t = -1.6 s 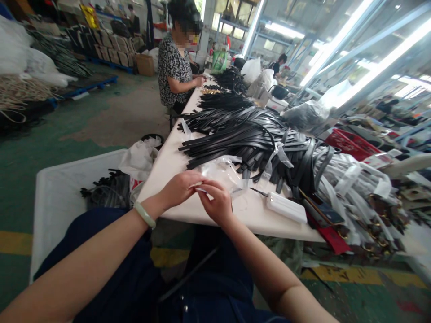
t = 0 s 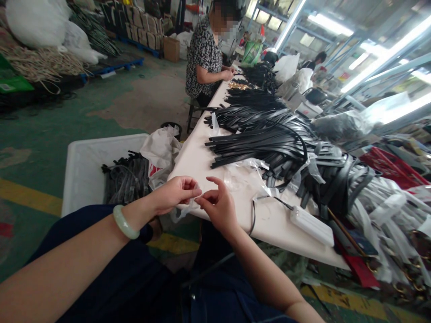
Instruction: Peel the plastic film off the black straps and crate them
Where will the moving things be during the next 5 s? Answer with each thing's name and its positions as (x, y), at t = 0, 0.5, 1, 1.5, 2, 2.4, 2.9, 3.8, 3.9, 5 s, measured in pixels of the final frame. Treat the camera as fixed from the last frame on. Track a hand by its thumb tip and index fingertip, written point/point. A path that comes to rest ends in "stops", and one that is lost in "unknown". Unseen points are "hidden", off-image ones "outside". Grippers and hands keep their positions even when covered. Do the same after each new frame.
clear plastic sleeve: (184, 210) (168, 218) (165, 214) (177, 208) (179, 207) (181, 207) (173, 224) (181, 224) (181, 225) (191, 225)
long black strap: hidden (245, 158) (241, 166) (260, 183) (260, 180) (239, 174) (234, 184) (250, 189) (248, 200) (238, 218)
left hand: (205, 194)/(197, 196) (195, 192)/(187, 193) (194, 196)/(189, 195) (197, 199)/(192, 199) (197, 193)/(197, 198) (198, 198)/(197, 202) (203, 206)/(197, 211) (210, 206)/(206, 212) (212, 209)/(206, 214) (219, 200)/(220, 212)
right hand: (196, 200)/(205, 181) (223, 159)/(225, 166) (224, 173)/(227, 181) (221, 192)/(221, 194) (220, 191)/(220, 193) (206, 196)/(206, 199) (218, 188)/(207, 184) (235, 188)/(222, 184) (234, 195)/(220, 187) (218, 201)/(207, 193)

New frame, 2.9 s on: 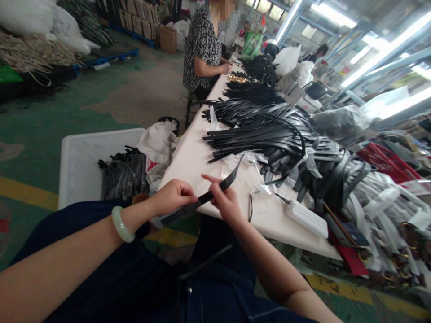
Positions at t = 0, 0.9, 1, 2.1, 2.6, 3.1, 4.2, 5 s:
clear plastic sleeve: (170, 217) (177, 217) (177, 218) (187, 218) (209, 217) (204, 205) (193, 190) (85, 194)
long black strap: (231, 178) (247, 183) (245, 193) (234, 211) (240, 222) (219, 201) (207, 187) (85, 194)
left hand: (200, 199)/(194, 205) (207, 200)/(203, 205) (209, 202)/(203, 207) (216, 193)/(216, 206) (198, 211)/(184, 216) (191, 217)/(184, 226) (176, 208)/(171, 212) (17, 303)/outside
right hand: (215, 182)/(204, 177) (232, 182)/(219, 177) (231, 188)/(217, 181) (214, 194)/(204, 186) (251, 179)/(240, 180) (219, 204)/(224, 204) (211, 192)/(206, 180) (128, 142)/(133, 155)

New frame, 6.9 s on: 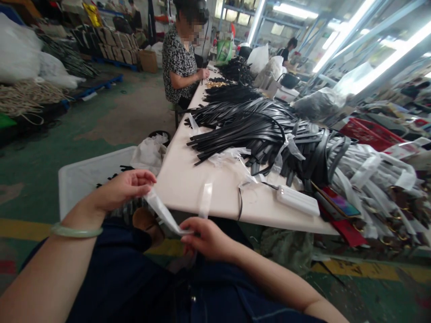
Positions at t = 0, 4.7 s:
clear plastic sleeve: (164, 214) (223, 167)
left hand: (157, 191)/(156, 184) (225, 162)/(217, 163)
right hand: (181, 245)/(177, 238) (241, 148)/(237, 151)

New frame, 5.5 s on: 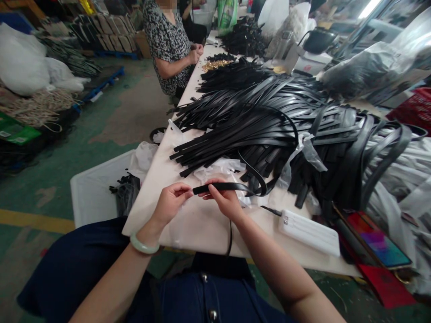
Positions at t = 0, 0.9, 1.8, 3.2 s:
clear plastic sleeve: (181, 218) (183, 222) (189, 227) (119, 306)
long black strap: (242, 188) (246, 193) (236, 185) (181, 247)
left hand: (195, 193)/(192, 191) (201, 195)/(197, 192) (207, 209)/(201, 191) (146, 279)/(160, 249)
right hand: (211, 185)/(209, 183) (209, 189)/(206, 187) (220, 183)/(212, 187) (178, 248)/(181, 241)

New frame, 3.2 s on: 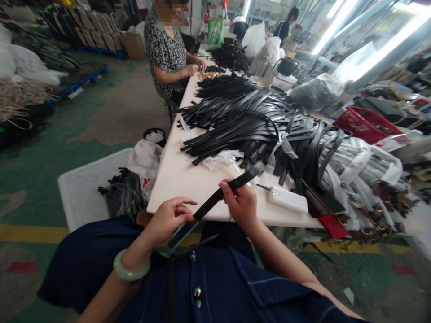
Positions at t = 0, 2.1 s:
clear plastic sleeve: (178, 238) (231, 185)
long black strap: (219, 195) (251, 176)
left hand: (195, 219)/(196, 205) (197, 209)/(195, 217)
right hand: (223, 188)/(220, 188) (290, 143)/(266, 150)

